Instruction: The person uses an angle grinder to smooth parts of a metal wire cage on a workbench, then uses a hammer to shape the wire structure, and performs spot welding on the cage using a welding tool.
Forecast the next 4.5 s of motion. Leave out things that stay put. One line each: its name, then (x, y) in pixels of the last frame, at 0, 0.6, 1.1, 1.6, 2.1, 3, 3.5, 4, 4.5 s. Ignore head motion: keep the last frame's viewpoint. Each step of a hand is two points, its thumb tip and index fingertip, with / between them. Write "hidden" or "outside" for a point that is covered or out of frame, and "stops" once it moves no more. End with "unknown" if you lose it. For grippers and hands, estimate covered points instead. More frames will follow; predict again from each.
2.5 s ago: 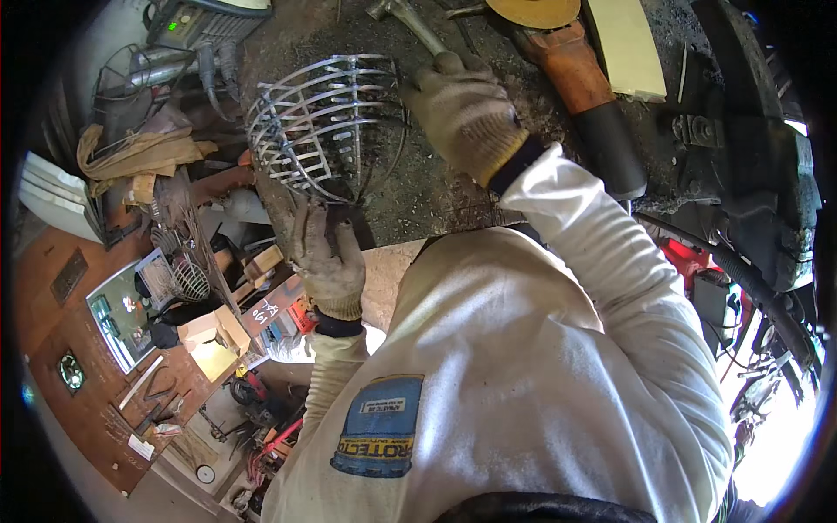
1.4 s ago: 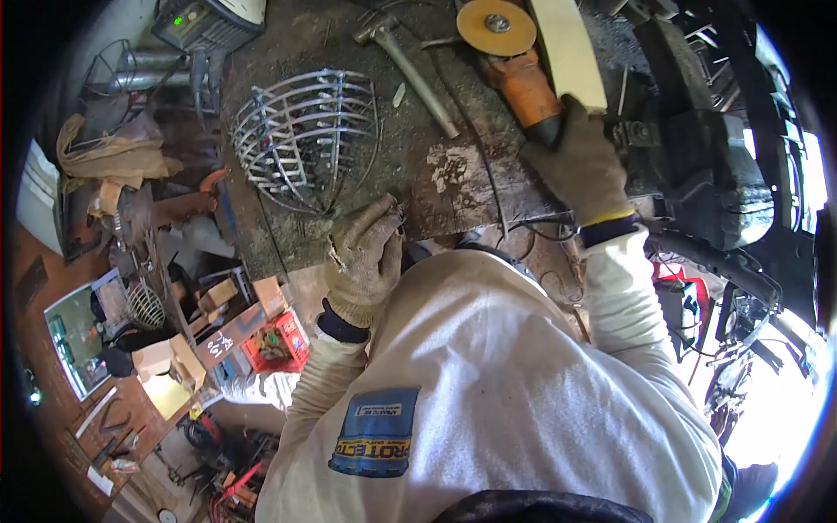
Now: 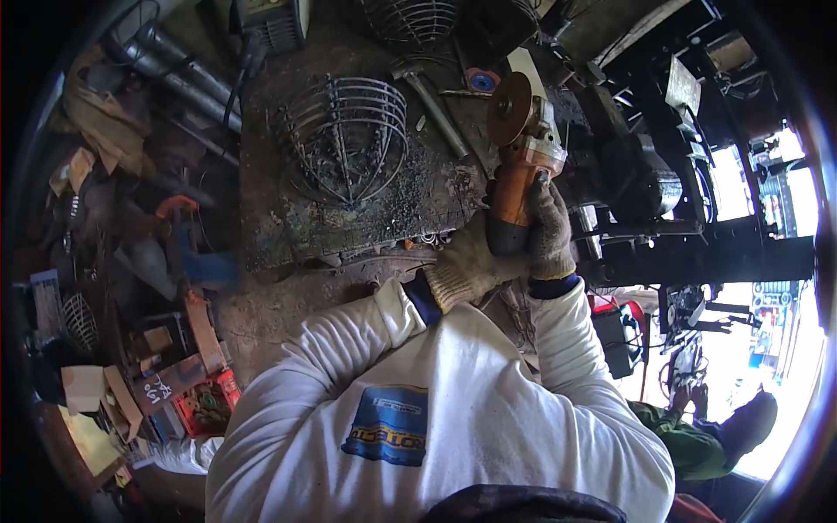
orange angle grinder: (522, 170) (527, 165) (472, 205) (465, 203) (468, 204) (468, 198) (466, 199) stops
left hand: (518, 255)/(497, 215) (547, 253)/(540, 219) (515, 251)/(526, 238) (514, 257)/(519, 232) (518, 254)/(526, 237) (506, 233)/(528, 226) (510, 228)/(528, 226) (494, 221)/(525, 215) (525, 249)/(524, 223)
right hand: (539, 182)/(516, 166) (532, 201)/(511, 167) (473, 238)/(482, 203) (462, 237)/(474, 201) (464, 235)/(475, 201) (474, 227)/(471, 194) (473, 227)/(470, 191) (460, 225)/(467, 189) (462, 224)/(463, 191)

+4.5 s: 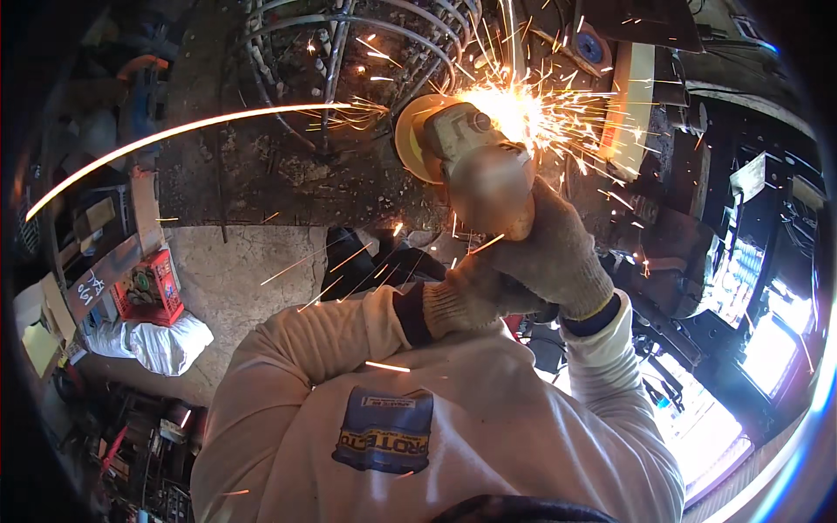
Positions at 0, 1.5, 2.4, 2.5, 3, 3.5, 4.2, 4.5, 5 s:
orange angle grinder: (489, 183) (532, 195) (596, 166) (585, 154) (581, 129) (582, 136) (597, 163) stops
metal hammer: (515, 55) (515, 55) (515, 55) (515, 55) (515, 55) (515, 55) (490, 34) (514, 40) (443, 211)
left hand: (535, 297)/(546, 247) (534, 248)/(574, 256) (547, 256)/(525, 221) (554, 251)/(529, 209) (518, 272)/(513, 221) (424, 270)/(424, 223) (321, 221)/(322, 186) (210, 78)/(216, 50) outside
right hand: (480, 243)/(500, 185) (508, 260)/(541, 203) (601, 178)/(569, 148) (550, 171)/(570, 147) (552, 157)/(554, 147) (558, 167)/(592, 159) (476, 66)/(480, 52) (487, 71)/(500, 62) (464, 174)/(453, 161)

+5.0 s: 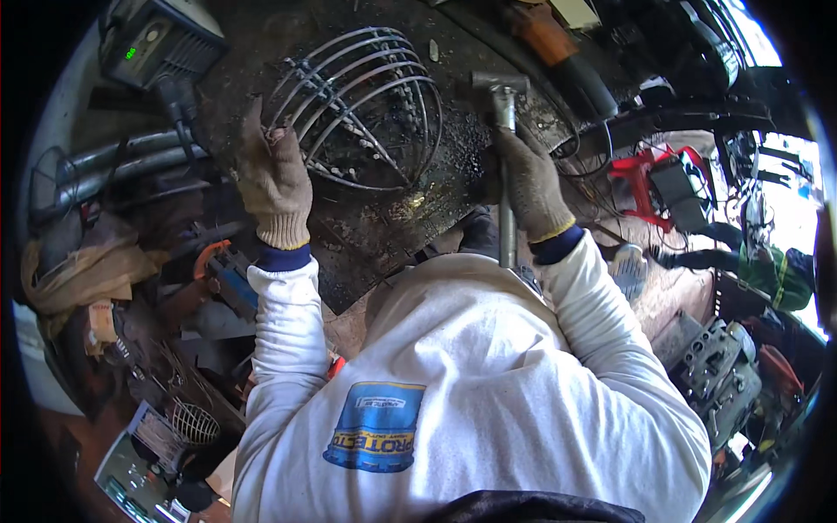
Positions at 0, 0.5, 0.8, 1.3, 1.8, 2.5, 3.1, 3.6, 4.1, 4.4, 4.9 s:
metal hammer: (506, 160) (487, 169) (517, 157) (506, 160) (489, 157) (528, 152) (531, 146) (518, 164) (541, 150) (539, 141) (528, 138)
left hand: (289, 127)/(255, 99) (352, 185)/(252, 114) (341, 182)/(253, 117) (328, 176)/(268, 114) (339, 181)/(265, 113) (335, 183)/(258, 119) (333, 181)/(261, 115) (329, 186)/(259, 120) (266, 154)/(247, 125) (299, 197)/(238, 182) (358, 209)/(312, 198)
right hand: (496, 127)/(484, 125) (471, 134)/(462, 137) (510, 120)/(500, 122) (495, 121)/(494, 129) (465, 132)/(464, 139) (517, 113)/(507, 120) (513, 108)/(504, 110) (505, 126)/(495, 135) (521, 137)/(516, 141) (525, 150)/(515, 144) (527, 164)/(510, 146)

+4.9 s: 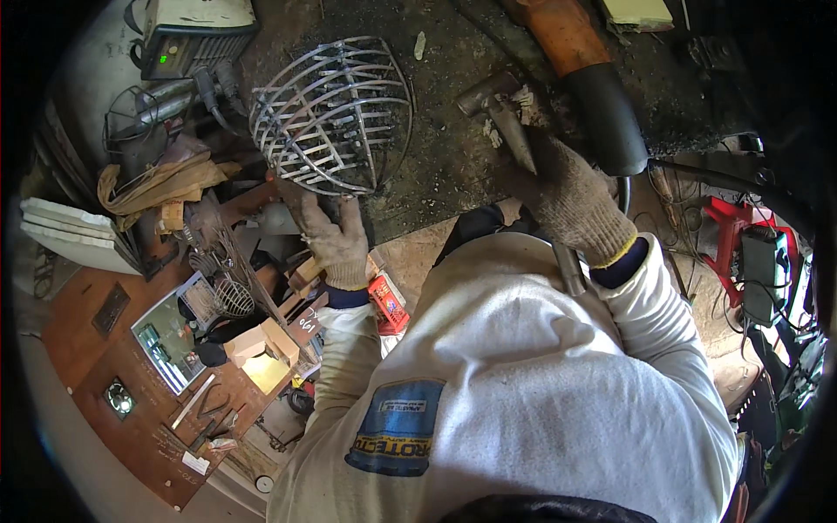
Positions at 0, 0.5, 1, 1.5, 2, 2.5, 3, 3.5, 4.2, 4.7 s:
metal hammer: (526, 163) (497, 151) (469, 157) (467, 139) (470, 172) (471, 176) (454, 174) (449, 151) (457, 173) (457, 139)
left hand: (344, 194)/(307, 181) (379, 180)/(317, 169) (393, 180)/(327, 179) (399, 176)/(332, 171) (396, 181)/(324, 178) (387, 180)/(319, 176) (411, 191)/(352, 188) (398, 174)/(337, 169) stops
right hand: (513, 193)/(509, 164) (495, 177)/(487, 116) (483, 174)/(475, 142) (479, 156)/(469, 122) (476, 181)/(472, 151) (485, 183)/(486, 169) (477, 187)/(462, 157) (461, 167)/(458, 135) (475, 188)/(475, 162) (463, 154)/(466, 121)

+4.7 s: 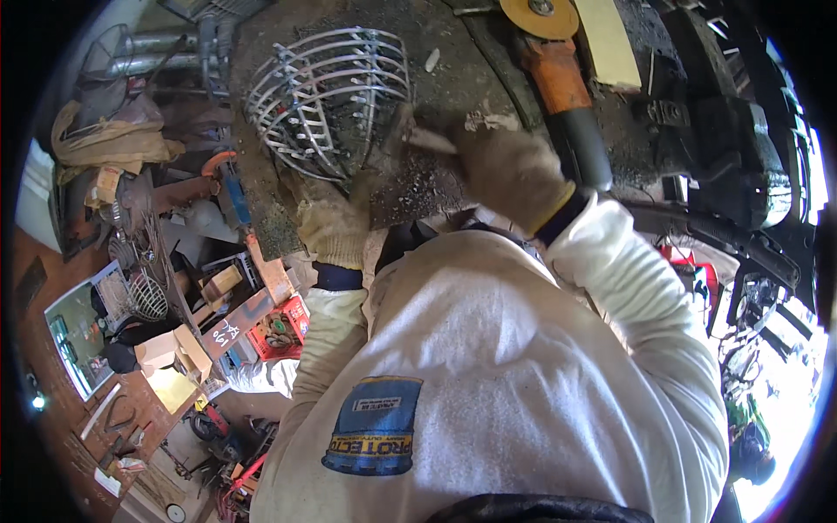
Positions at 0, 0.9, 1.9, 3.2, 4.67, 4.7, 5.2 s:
orange angle grinder: (560, 84) (560, 84) (560, 84) (646, 171) (632, 105) (633, 107) (602, 129)
metal hammer: (449, 146) (459, 84) (434, 30) (435, 44) stops
left hand: (362, 175)/(305, 162) (372, 167)/(303, 149) (384, 178)/(306, 154) (549, 319)/(576, 211) (475, 109)/(451, 105) (466, 102)/(447, 95) (562, 248)/(555, 218)
right hand: (452, 161)/(458, 134) (511, 101)/(540, 66) (443, 63)/(462, 42) (678, 235)/(595, 127) (638, 141)/(614, 92) (640, 141)/(617, 93) (593, 162)/(589, 115)

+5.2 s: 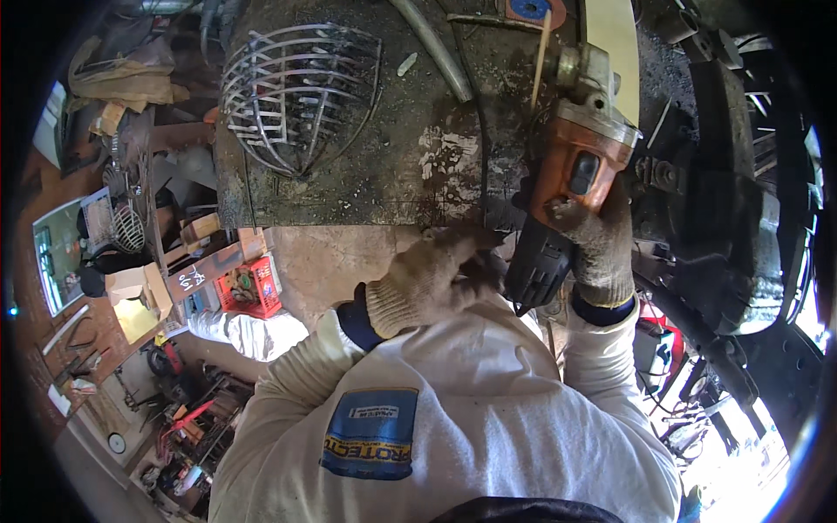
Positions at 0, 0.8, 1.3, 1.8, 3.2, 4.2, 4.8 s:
orange angle grinder: (575, 173) (515, 156) (502, 172) (507, 169) (501, 165) (500, 164) (494, 162)
left hand: (494, 287)/(496, 254) (538, 308)/(545, 272) (477, 240)/(534, 244) (503, 253)/(541, 240) (481, 230)/(541, 227) (495, 226)/(542, 227) (484, 211)/(546, 221)
right hand: (547, 207)/(566, 153) (465, 224)/(498, 148) (456, 244)/(481, 167) (448, 233)/(471, 156) (445, 230)/(465, 155) (444, 227)/(469, 157) (433, 227)/(460, 162)

